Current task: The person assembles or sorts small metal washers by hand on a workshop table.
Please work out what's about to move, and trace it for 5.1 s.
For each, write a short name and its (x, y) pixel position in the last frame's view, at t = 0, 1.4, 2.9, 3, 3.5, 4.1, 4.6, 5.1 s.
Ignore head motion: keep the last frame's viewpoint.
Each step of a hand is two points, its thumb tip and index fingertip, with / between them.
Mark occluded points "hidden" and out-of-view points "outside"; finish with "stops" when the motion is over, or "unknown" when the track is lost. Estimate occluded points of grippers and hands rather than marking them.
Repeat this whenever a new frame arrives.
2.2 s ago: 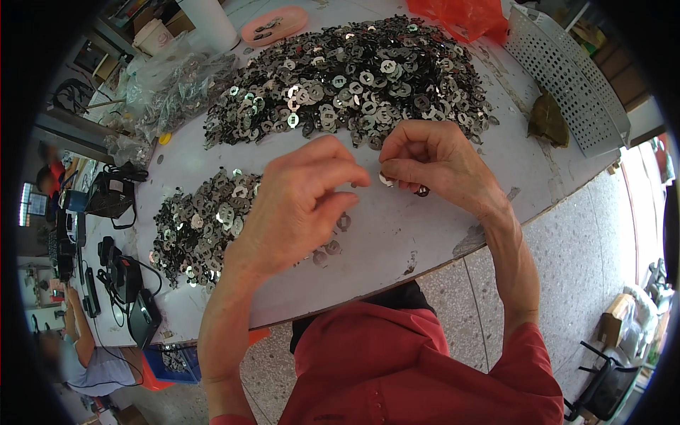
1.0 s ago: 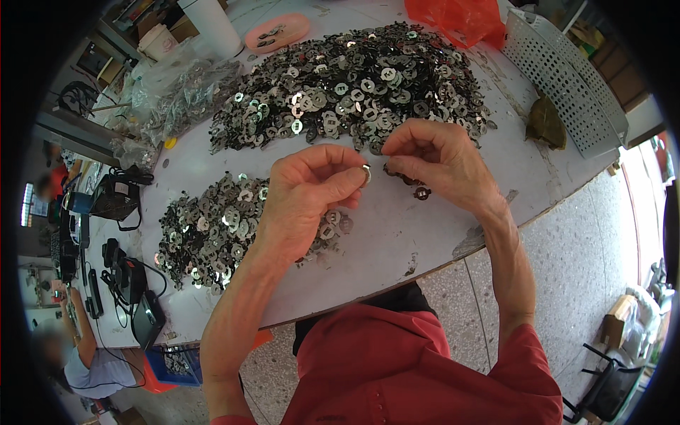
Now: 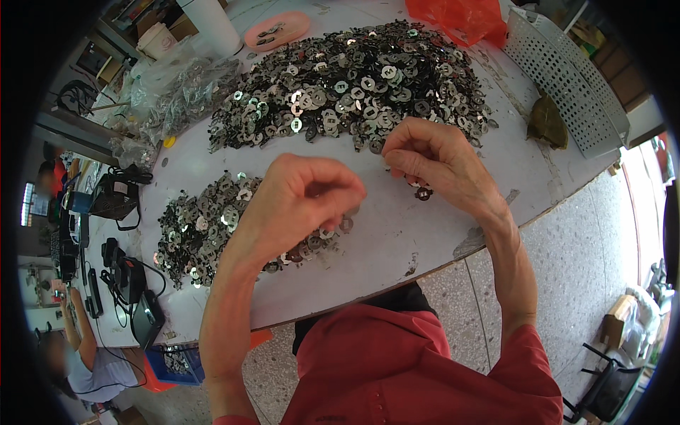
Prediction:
left hand: (356, 197)/(357, 200) (365, 186)/(367, 183) (362, 195)/(361, 188) (365, 195)/(363, 190) (373, 182)/(375, 190) (363, 173)/(363, 188) (364, 193)/(366, 186) (321, 211)/(320, 210)
right hand: (391, 159)/(389, 159) (386, 185)/(380, 173) (384, 162)/(382, 170) (383, 164)/(380, 172) (392, 185)/(377, 166) (383, 183)/(374, 176) (383, 193)/(372, 176) (400, 162)/(398, 151)

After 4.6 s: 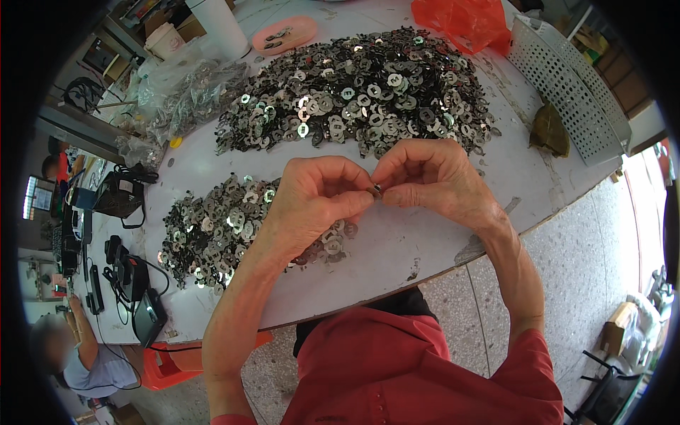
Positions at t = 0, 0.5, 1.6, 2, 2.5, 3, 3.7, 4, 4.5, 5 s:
small metal washer: hidden hidden (382, 194) (372, 188) (356, 199) hidden hidden hidden hidden hidden
small metal washer: hidden hidden hidden hidden hidden (386, 177) (353, 171) (357, 179) (357, 192) hidden
left hand: (369, 199)/(371, 192) (327, 215)/(326, 214) (375, 209)/(377, 190) (364, 185)/(366, 178) (347, 191)/(355, 183) (353, 207)/(360, 190) (344, 167)/(347, 162) (351, 172)/(355, 164) (355, 182)/(358, 179) (324, 225)/(328, 215)
right hand: (387, 199)/(377, 182) (405, 168)/(403, 157) (394, 199)/(394, 193) (392, 183)/(388, 175) (395, 190)/(392, 179) (395, 172)/(388, 174) (392, 190)/(385, 177) (393, 190)/(390, 181) (396, 173)/(395, 176) (399, 168)/(397, 175)

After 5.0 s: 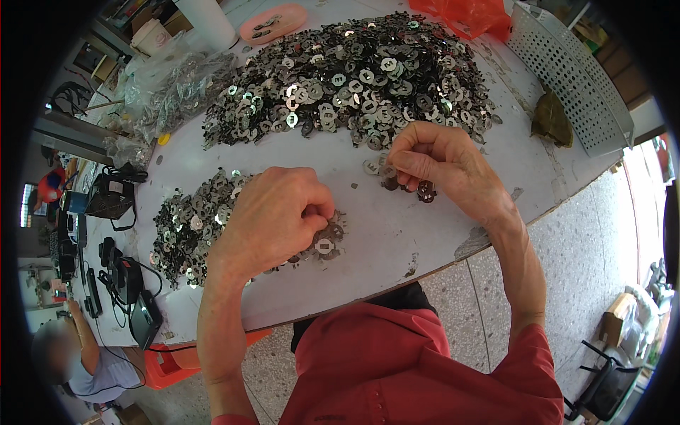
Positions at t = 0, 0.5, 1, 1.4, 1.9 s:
left hand: (317, 219)/(321, 209) (368, 192)/(369, 183) (321, 149)/(326, 143) (343, 163)/(344, 159) (353, 185)/(355, 151)
right hand: (396, 158)/(394, 165) (388, 177)/(388, 182) (381, 167)/(381, 156) (380, 165)/(379, 155) (376, 166)/(370, 156)

